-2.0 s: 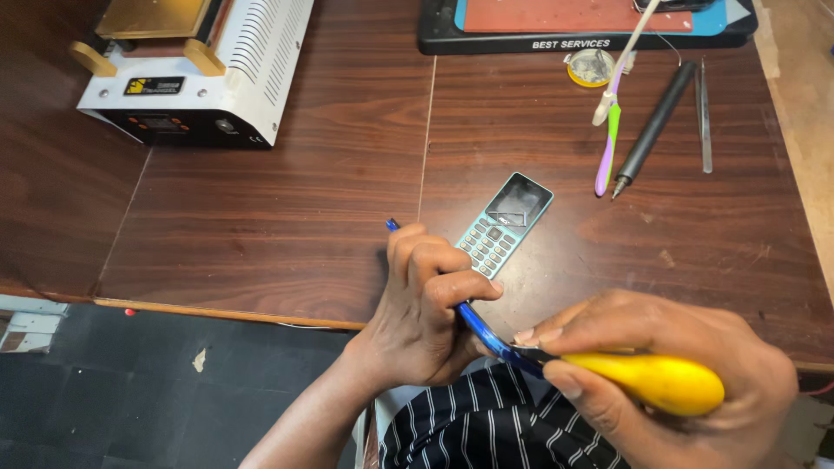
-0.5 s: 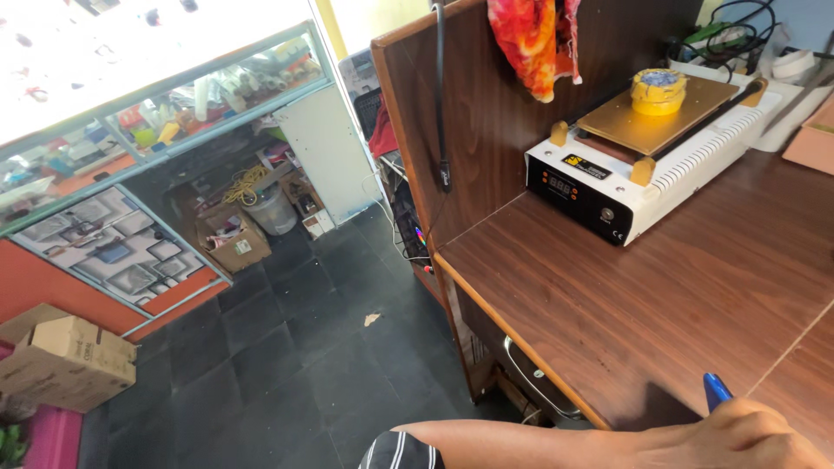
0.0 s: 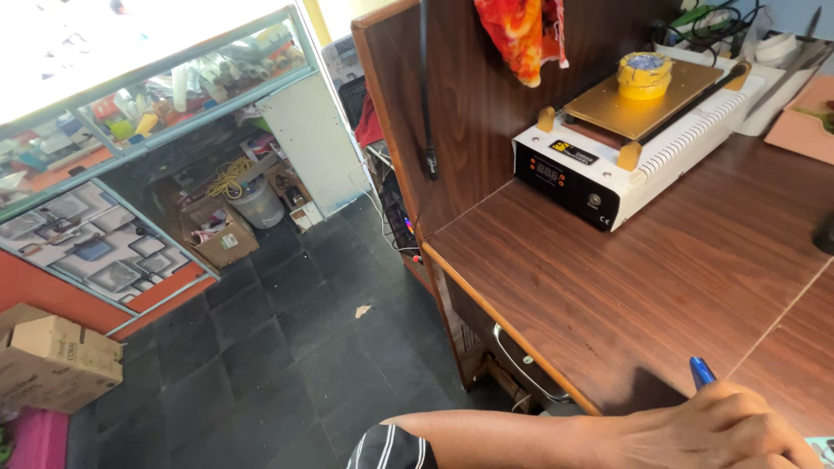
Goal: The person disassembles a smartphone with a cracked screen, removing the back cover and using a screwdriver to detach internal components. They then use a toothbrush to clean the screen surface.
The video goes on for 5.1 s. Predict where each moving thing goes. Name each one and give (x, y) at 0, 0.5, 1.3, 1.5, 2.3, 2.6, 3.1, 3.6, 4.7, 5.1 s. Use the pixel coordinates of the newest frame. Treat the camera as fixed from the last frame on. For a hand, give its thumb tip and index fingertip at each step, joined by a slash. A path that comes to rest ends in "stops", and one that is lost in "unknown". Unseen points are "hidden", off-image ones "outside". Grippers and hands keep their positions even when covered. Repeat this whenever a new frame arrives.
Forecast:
smartphone body with cracked screen: (705, 375) (704, 366) outside outside (707, 422) (744, 435) (764, 465) outside outside outside
blue phone back cover: (701, 375) (700, 366) outside outside (678, 436) (726, 432) (760, 460) (756, 465) (758, 465) (745, 443)
left hand: outside/(793, 468) outside outside outside/(721, 421) (697, 368)/(744, 367) (703, 371)/(769, 381) (795, 453)/(786, 394) (785, 457)/(775, 407) (787, 456)/(783, 407) (775, 440)/(785, 406)

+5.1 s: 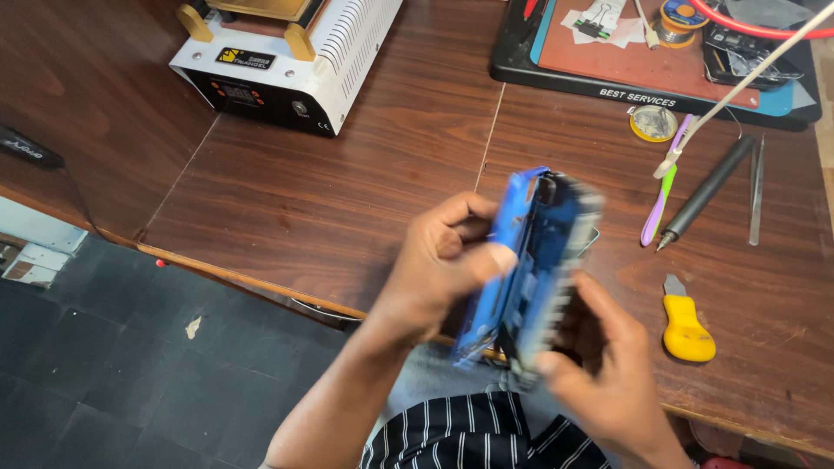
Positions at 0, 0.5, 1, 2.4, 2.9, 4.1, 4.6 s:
smartphone body with cracked screen: (551, 278) (560, 291) (588, 297) (608, 342) (610, 337) (571, 329) (576, 308)
blue phone back cover: (496, 270) (493, 254) (480, 256) (405, 236) (415, 229) stops
left hand: (511, 255)/(515, 223) (498, 215)/(514, 208) (471, 215)/(502, 209) (387, 173)/(343, 135) (515, 290)/(515, 234) (538, 285)/(528, 303) (540, 259)/(548, 272)
right hand: (538, 352)/(543, 270) (551, 306)/(543, 281) (580, 315)/(575, 281) (611, 376)/(580, 314) (630, 350)/(590, 305) (592, 362)/(559, 318) (606, 330)/(565, 290)

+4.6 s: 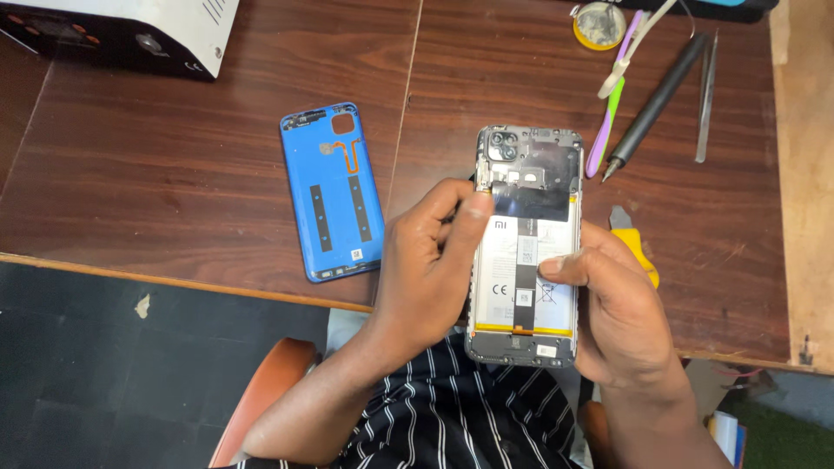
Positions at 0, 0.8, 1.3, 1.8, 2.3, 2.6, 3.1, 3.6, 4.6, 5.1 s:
smartphone body with cracked screen: (525, 246) (559, 231) (578, 245) (474, 240) (479, 257) (478, 270) (498, 283) (493, 284) (504, 288) (490, 282)
yellow-handled pry tool: (633, 250) (633, 250) (633, 250) (633, 250) (680, 239) (684, 225) stops
teal keypad phone: (469, 191) (466, 173) (443, 171) (435, 166) stops
gray electric screwdriver: (655, 104) (655, 104) (655, 104) (655, 104) (655, 104) (659, 109) (704, 159) (741, 205) (672, 271) (672, 251)
left hand: (483, 202)/(494, 213) (463, 217)/(454, 159) (465, 205)/(414, 134) (413, 208)/(505, 205) (424, 198)/(522, 195) (429, 206)/(529, 206) (508, 258)/(545, 234) (429, 203)/(549, 233) (453, 219)/(551, 247) (446, 206)/(550, 239)
right hand: (556, 265)/(514, 228) (586, 257)/(550, 219) (600, 263)/(569, 226) (514, 238)/(518, 179) (663, 226)/(655, 197) (649, 152)/(659, 123) (706, 163)/(744, 121) (785, 225)/(760, 210) (626, 262)/(641, 258) (622, 238)/(683, 244)

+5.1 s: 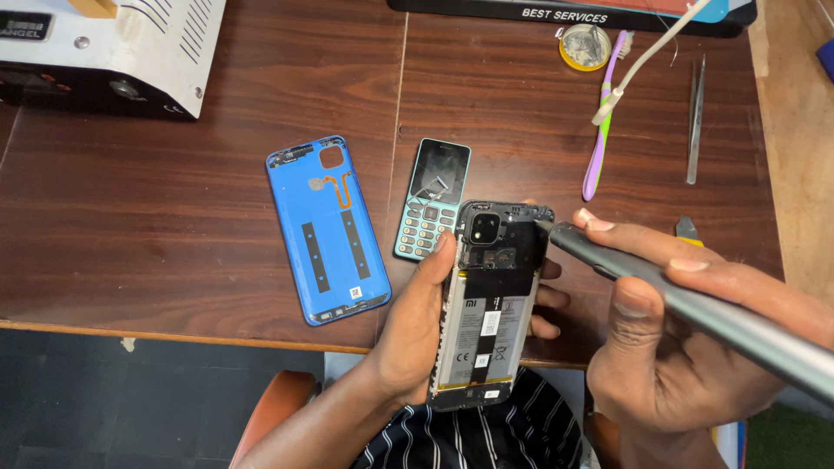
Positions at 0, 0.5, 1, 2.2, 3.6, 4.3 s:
smartphone body with cracked screen: (491, 306) (490, 305) (481, 307) (370, 323) (378, 323) (372, 319)
gray electric screwdriver: (697, 309) (692, 297) (691, 291) (362, 385) (336, 420) (289, 435)
left hand: (442, 232)/(548, 258) (435, 231)/(543, 249) (418, 231)/(533, 246) (275, 273)/(391, 223) (292, 261)/(402, 228) (284, 262)/(395, 220)
right hand: (626, 264)/(687, 268) (638, 265)/(697, 267) (675, 273)/(725, 268) (459, 308)/(511, 266) (445, 317)/(497, 274) (443, 309)/(488, 268)

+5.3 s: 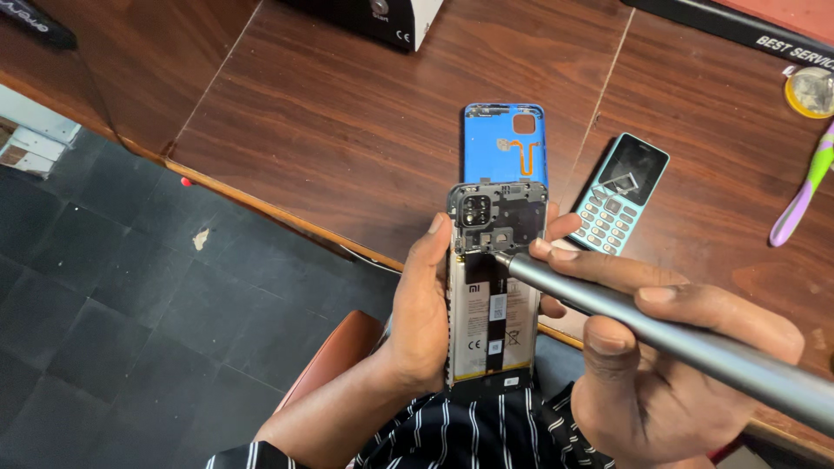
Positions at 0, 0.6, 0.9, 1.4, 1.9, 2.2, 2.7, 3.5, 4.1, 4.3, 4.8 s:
smartphone body with cracked screen: (495, 292) (501, 300) (501, 300) (502, 300) (495, 296) (493, 297) (502, 295) (508, 303) (513, 301) (513, 302) (505, 302)
gray electric screwdriver: (671, 336) (662, 366) (672, 351) (674, 349) (704, 328) (706, 299) (670, 318) (663, 346) (668, 331) (670, 334) (708, 292)
left hand: (433, 204)/(546, 201) (446, 219)/(549, 214) (447, 219)/(553, 215) (443, 221)/(552, 215) (430, 217)/(543, 211) (429, 217)/(544, 219) (443, 218)/(551, 224) (460, 239)/(551, 281) (464, 236)/(557, 277) (465, 234)/(560, 277) (444, 220)/(561, 238)
right hand: (607, 322)/(668, 290) (594, 325)/(666, 315) (607, 323)/(665, 307) (605, 321)/(662, 307) (665, 319)/(722, 293) (633, 277)/(688, 269) (632, 330)/(682, 290) (592, 316)/(586, 282) (606, 322)/(619, 284) (610, 323)/(652, 282) (687, 310)/(697, 259)

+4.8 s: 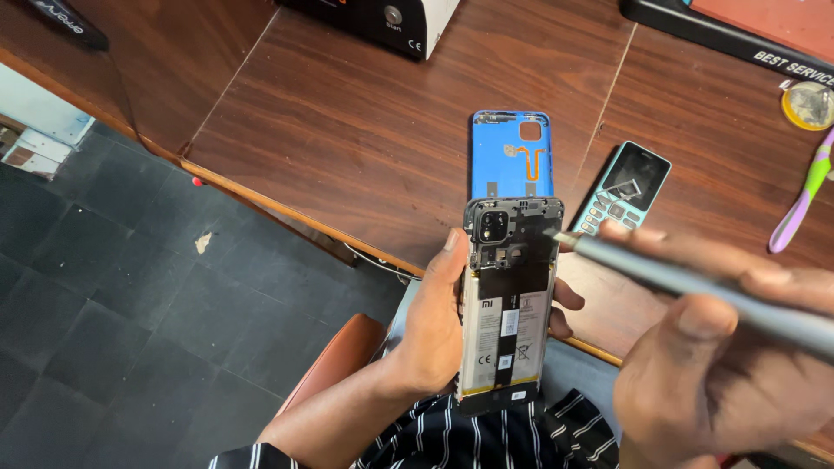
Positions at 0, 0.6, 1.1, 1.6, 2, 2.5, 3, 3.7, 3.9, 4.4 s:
smartphone body with cracked screen: (509, 305) (515, 311) (516, 311) (498, 300) (494, 296) (484, 291) (475, 222) (469, 220) (471, 219) (455, 216)
gray electric screwdriver: (710, 293) (673, 343) (674, 343) (706, 275) (703, 279) (584, 412) (687, 391) (652, 409) (646, 408) (652, 378)
left hand: (451, 223)/(565, 243) (467, 239)/(558, 262) (467, 236)/(563, 259) (434, 215)/(555, 228) (431, 208)/(548, 213) (413, 214)/(537, 208) (401, 193)/(514, 189) (395, 196)/(508, 176) (395, 200)/(506, 176) (383, 198)/(489, 163)
right hand: (690, 308)/(699, 262) (617, 326)/(610, 279) (633, 348)/(626, 304) (661, 273)/(707, 262) (653, 299)/(703, 297) (663, 421)/(663, 357) (706, 384)/(681, 337) (594, 377)/(629, 366) (600, 393)/(653, 380) (576, 359)/(641, 331)

